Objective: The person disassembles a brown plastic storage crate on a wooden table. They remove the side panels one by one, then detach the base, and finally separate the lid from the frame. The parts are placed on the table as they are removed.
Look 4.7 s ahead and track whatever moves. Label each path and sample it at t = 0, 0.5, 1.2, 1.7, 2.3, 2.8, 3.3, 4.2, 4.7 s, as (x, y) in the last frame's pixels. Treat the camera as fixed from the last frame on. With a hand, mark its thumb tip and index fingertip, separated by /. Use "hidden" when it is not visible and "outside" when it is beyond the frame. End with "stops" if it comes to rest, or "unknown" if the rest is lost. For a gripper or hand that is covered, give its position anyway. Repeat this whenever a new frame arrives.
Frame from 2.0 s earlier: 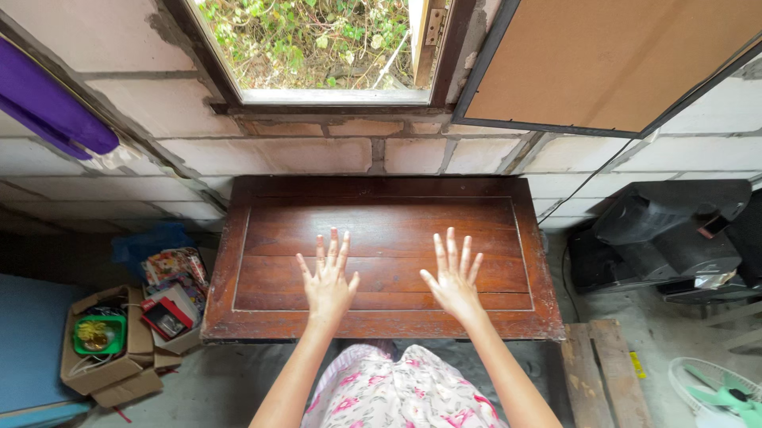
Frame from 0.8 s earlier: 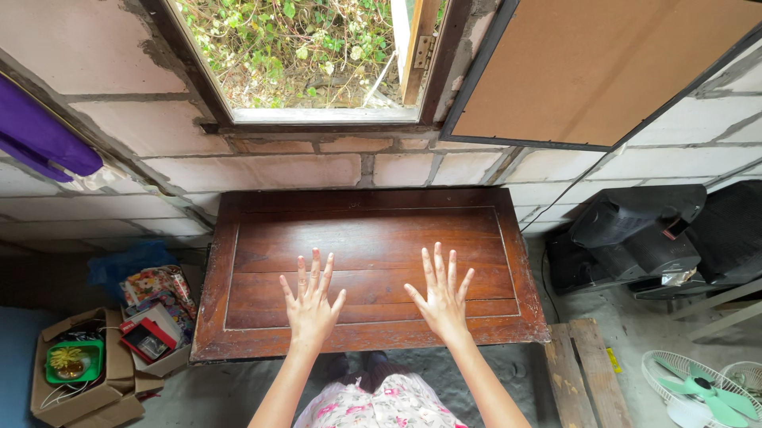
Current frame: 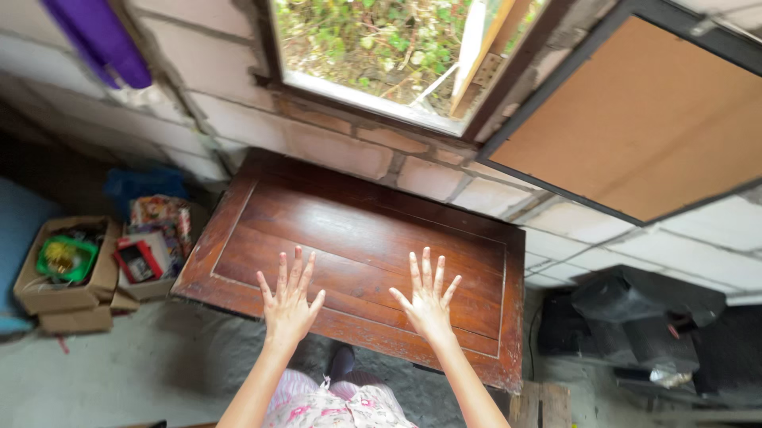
left hand: (322, 293)/(311, 254) (253, 336)/(219, 304) outside outside outside outside outside outside outside
right hand: (390, 292)/(414, 255) (325, 300)/(335, 256) outside/(96, 400) outside outside outside outside outside outside

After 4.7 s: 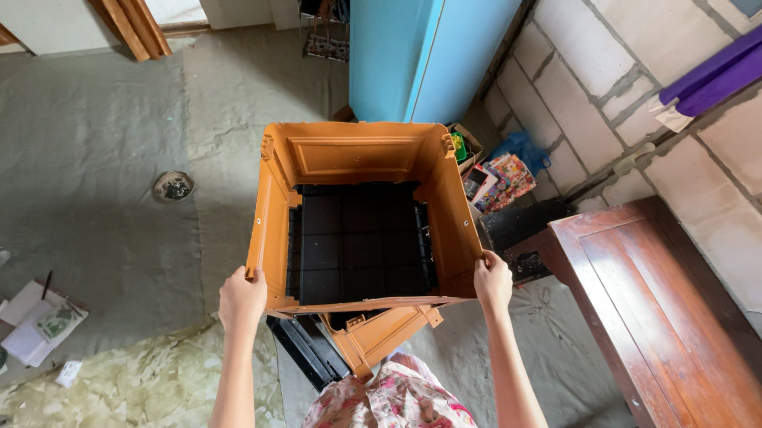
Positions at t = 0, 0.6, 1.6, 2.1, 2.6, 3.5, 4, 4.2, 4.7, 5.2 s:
brown plastic crate with black base: (363, 218) (363, 220) (382, 245) (432, 256) (549, 283) (757, 333) outside outside outside outside
brown plastic side panel: (371, 304) (367, 309) (375, 333) (416, 348) (512, 372) (670, 383) (688, 350) (680, 343) (695, 340) (737, 356)
left hand: (257, 270)/(254, 280) (255, 275)/(255, 283) (263, 279)/(268, 273) (300, 270)/(306, 268) (405, 261)/(408, 251) (594, 250)/(603, 247) (642, 228)/(650, 226) (637, 228)/(646, 223) (672, 219)/(668, 217) (713, 269)/(716, 271)
right hand: (482, 257)/(484, 249) (472, 274)/(479, 251) (500, 296)/(512, 268) (548, 332)/(564, 301) (649, 402)/(672, 376) outside outside outside outside outside

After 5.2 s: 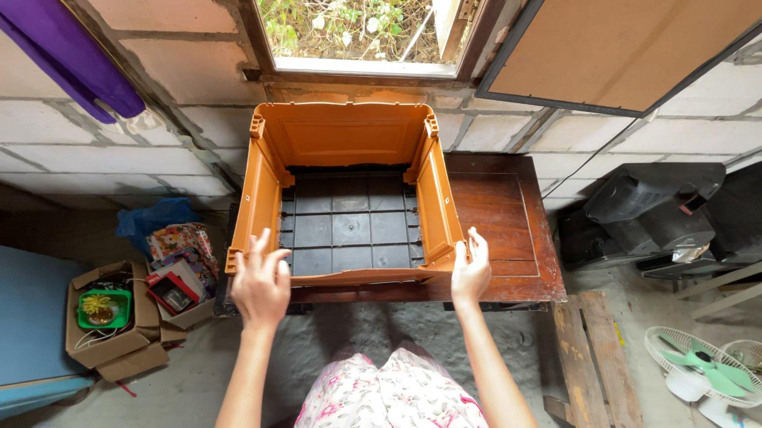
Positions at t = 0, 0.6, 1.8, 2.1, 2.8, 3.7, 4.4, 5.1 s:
brown plastic side panel: (357, 277) (356, 280) (345, 277) (342, 276) (349, 272) (344, 279) (339, 287) (436, 395)
left hand: (281, 262)/(285, 254) (354, 276)/(345, 270) (402, 266)/(398, 263) (397, 265)/(393, 260) (262, 273)/(253, 268) (260, 280)/(252, 266) (224, 310)/(168, 271) outside
right hand: (460, 243)/(472, 230) (439, 278)/(443, 263) (439, 274)/(440, 252) (437, 271)/(441, 266) (443, 266)/(445, 263) (468, 281)/(492, 277) (475, 321)/(487, 286) (553, 408)/(549, 391)

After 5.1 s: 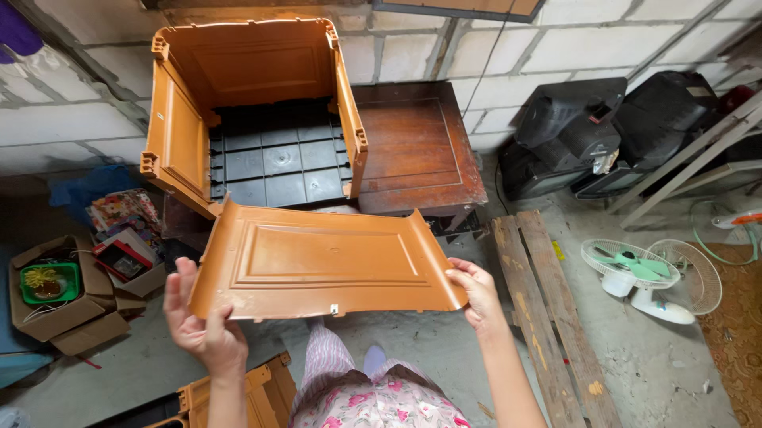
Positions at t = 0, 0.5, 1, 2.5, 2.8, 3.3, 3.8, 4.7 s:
brown plastic side panel: (330, 259) (428, 266) (461, 244) (428, 171) (426, 172) (430, 171) (421, 141) (422, 138)
left hand: (222, 304)/(176, 274) (324, 282)/(313, 251) (361, 240)/(360, 223) (379, 215)/(373, 213) (384, 226)/(378, 225) (404, 236)/(381, 217) (435, 209)/(418, 199) (424, 215)/(424, 196)
right hand: (449, 271)/(449, 261) (530, 309)/(533, 290) (552, 295)/(557, 280) (480, 173)/(480, 149) (474, 173)/(476, 145) (478, 212)/(472, 184) (463, 204)/(454, 189) (458, 207)/(454, 190)

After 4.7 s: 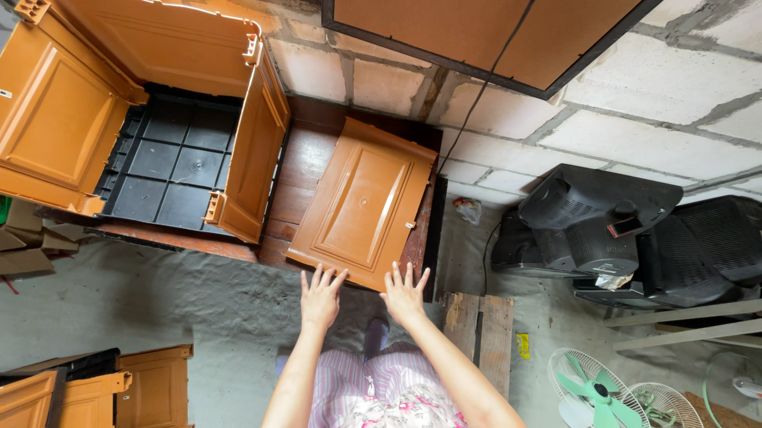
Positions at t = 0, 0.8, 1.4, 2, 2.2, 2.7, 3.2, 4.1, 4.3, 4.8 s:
brown plastic crate with black base: (152, 128) (152, 128) (152, 128) (152, 128) (152, 128) (152, 128) (138, 117) (144, 137) (151, 137) (206, 144)
left hand: (335, 291)/(345, 269) (310, 294)/(310, 264) (204, 328)/(189, 293) (200, 267)/(175, 229) (230, 227)/(209, 187) (255, 190)/(242, 150) (206, 219)/(213, 180) (57, 266)/(80, 239) (54, 259)/(86, 235) (66, 222)/(79, 214)
right hand: (382, 294)/(390, 272) (377, 295)/(394, 266) (314, 319)/(333, 292) (285, 237)/(303, 205) (286, 200)/(298, 167) (308, 161)/(314, 138) (289, 152)/(300, 131) (232, 198)/(247, 196) (231, 205)/(245, 201) (219, 230)/(232, 233)

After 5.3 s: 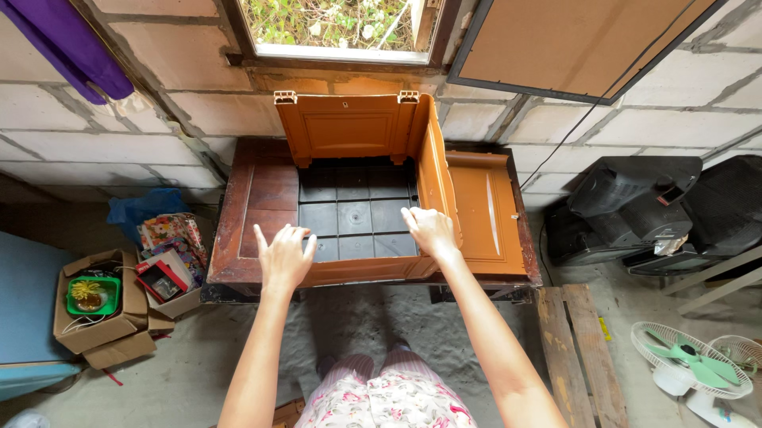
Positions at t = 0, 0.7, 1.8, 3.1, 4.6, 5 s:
left hand: (312, 235)/(305, 230) (308, 212)/(306, 213) (300, 213)/(298, 211) (290, 276)/(287, 270) (382, 285)/(376, 270) (380, 287)/(381, 266)
right hand: (405, 210)/(413, 227) (395, 198)/(401, 204) (372, 158)/(377, 165) (402, 251)/(412, 265) (402, 266)/(407, 268) (394, 294)/(395, 287)

